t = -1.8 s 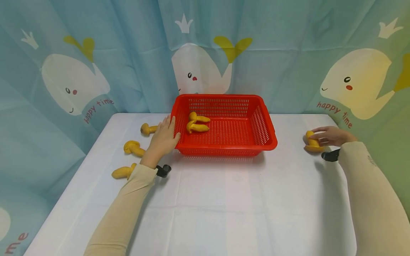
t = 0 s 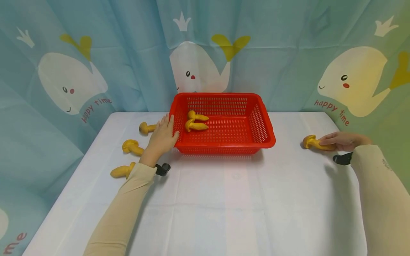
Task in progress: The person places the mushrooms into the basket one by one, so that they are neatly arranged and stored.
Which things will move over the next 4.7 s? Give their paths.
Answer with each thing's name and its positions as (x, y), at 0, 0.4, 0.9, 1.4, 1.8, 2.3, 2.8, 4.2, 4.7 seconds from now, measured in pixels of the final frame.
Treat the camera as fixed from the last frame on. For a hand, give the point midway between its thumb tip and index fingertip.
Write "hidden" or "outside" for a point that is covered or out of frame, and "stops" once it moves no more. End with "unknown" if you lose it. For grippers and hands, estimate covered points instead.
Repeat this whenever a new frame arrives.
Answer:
yellow mushroom: (316, 144) (313, 143) (308, 135) (312, 124) (312, 117) (309, 111) (307, 103) hidden hidden
right hand: (319, 143) (315, 142) (312, 136) (314, 124) (313, 117) (311, 110) (307, 103) unknown

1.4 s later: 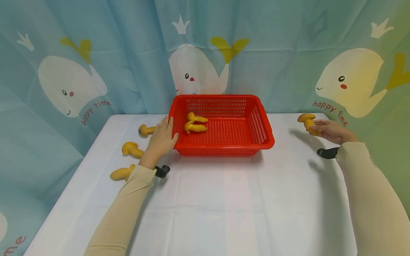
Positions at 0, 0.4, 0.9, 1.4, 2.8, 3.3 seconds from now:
yellow mushroom: (310, 124) (310, 118) (308, 112) (305, 104) hidden hidden
right hand: (312, 125) (311, 118) (309, 111) (305, 104) unknown

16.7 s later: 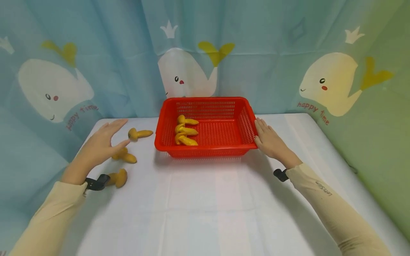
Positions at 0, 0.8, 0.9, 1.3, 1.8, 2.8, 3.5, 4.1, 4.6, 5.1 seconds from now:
left hand: (128, 132) (110, 158) (110, 163) (112, 174) (113, 177) (112, 181) (113, 180) (114, 179) (115, 179) (118, 180)

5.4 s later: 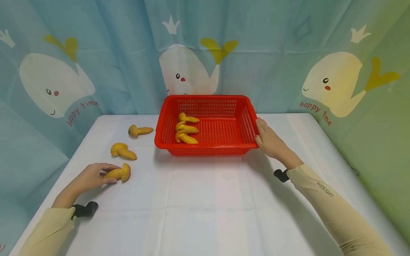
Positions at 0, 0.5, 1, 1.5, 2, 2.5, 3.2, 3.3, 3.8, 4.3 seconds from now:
yellow mushroom: (119, 173) (118, 174) (118, 173) (116, 167) (114, 156) (116, 135) (134, 106) (136, 103) (151, 94) (168, 88)
left hand: (117, 177) (118, 180) (118, 177) (115, 172) (112, 160) (114, 138) (131, 110) (134, 107) (150, 98) (167, 91)

